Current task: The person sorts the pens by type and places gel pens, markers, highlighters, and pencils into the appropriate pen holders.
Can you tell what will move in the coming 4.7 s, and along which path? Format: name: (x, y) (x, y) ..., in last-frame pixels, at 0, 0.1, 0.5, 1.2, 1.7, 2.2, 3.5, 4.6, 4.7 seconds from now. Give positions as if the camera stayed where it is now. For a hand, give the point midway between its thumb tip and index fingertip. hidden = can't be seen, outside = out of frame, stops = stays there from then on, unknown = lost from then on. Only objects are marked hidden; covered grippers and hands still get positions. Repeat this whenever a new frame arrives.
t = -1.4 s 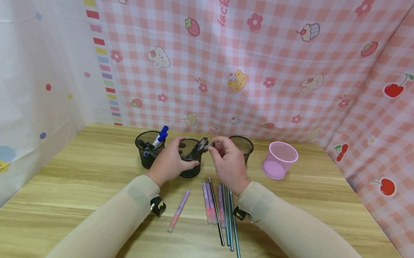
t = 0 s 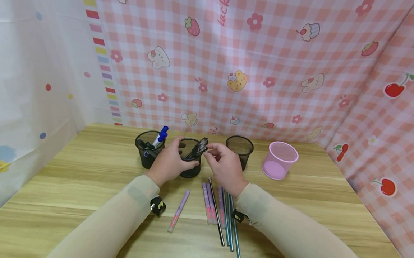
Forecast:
purple-pink highlighter: (179, 211) (179, 211) (179, 211) (179, 211) (179, 211) (179, 211) (183, 198) (214, 132) (217, 130)
left hand: (191, 148) (191, 147) (191, 147) (191, 147) (189, 141) (194, 169) (195, 177) (208, 121) (211, 121)
right hand: (204, 149) (206, 148) (221, 141) (233, 145) stops

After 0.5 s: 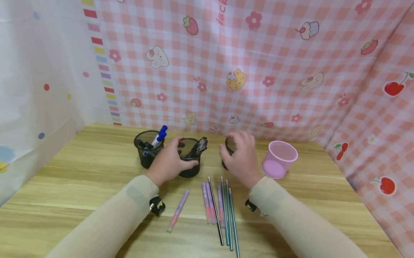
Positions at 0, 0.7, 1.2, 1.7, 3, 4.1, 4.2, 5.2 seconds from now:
purple-pink highlighter: (178, 211) (178, 211) (178, 211) (178, 211) (182, 197) (213, 131) (216, 130) (230, 144)
left hand: (190, 147) (190, 147) (189, 141) (193, 169) (194, 176) (207, 120) (210, 120) (229, 136)
right hand: (221, 140) (232, 144) stops

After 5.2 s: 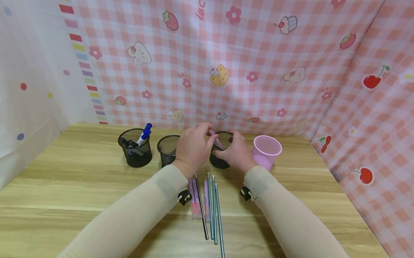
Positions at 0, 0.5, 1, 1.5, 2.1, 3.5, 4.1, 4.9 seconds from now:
purple-pink highlighter: (193, 200) (193, 200) (193, 200) (193, 200) (193, 198) (184, 197) (185, 188) (198, 166)
left hand: (213, 132) (214, 134) (207, 151) (191, 180) (188, 184) (191, 180) (193, 172) (203, 150)

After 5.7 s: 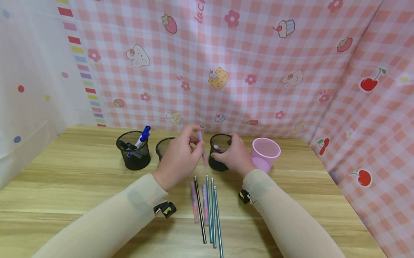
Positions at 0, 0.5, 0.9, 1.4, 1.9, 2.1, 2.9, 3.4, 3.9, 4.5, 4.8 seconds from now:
purple-pink highlighter: (202, 148) (207, 138) (208, 134) (214, 141) (216, 145) (217, 146) (218, 149) (218, 149) (218, 149) hidden hidden
purple-pink highlighter: (195, 203) (195, 203) (195, 203) (195, 203) (195, 203) (195, 203) (195, 203) (195, 203) (195, 203) (188, 203) (186, 203)
left hand: (203, 136) (202, 127) (203, 126) (209, 133) (211, 136) (212, 138) (210, 155) (194, 179) (191, 183) stops

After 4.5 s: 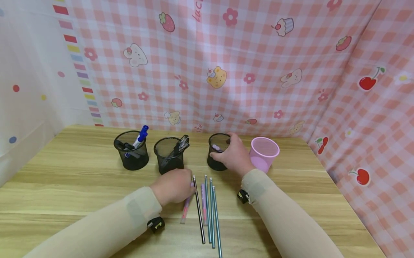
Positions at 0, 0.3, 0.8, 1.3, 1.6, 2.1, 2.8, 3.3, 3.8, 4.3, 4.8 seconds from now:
purple-pink highlighter: (187, 204) (184, 203) (183, 203) (183, 202) (183, 201) (184, 200) (193, 184) (200, 171) (206, 155) (206, 139) (207, 136)
left hand: (191, 186) (191, 185) (190, 184) (190, 182) (191, 181) (192, 179) (199, 165) (203, 152) (203, 141) (199, 130) (201, 129)

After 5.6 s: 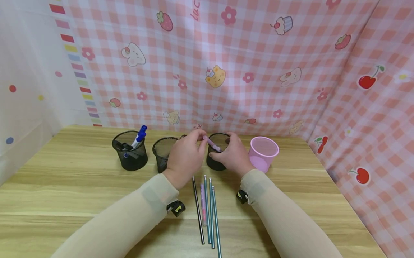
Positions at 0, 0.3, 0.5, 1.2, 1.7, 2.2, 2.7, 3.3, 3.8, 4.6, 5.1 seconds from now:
purple-pink highlighter: (204, 205) (204, 205) (204, 205) (204, 205) (203, 205) (203, 205) (202, 205) (201, 206) (198, 206) (206, 154) (203, 139)
left hand: (205, 136) (207, 139) (210, 144) (203, 181) (203, 192) (203, 190) (201, 186) (202, 188) (200, 184) (203, 140) (199, 129)

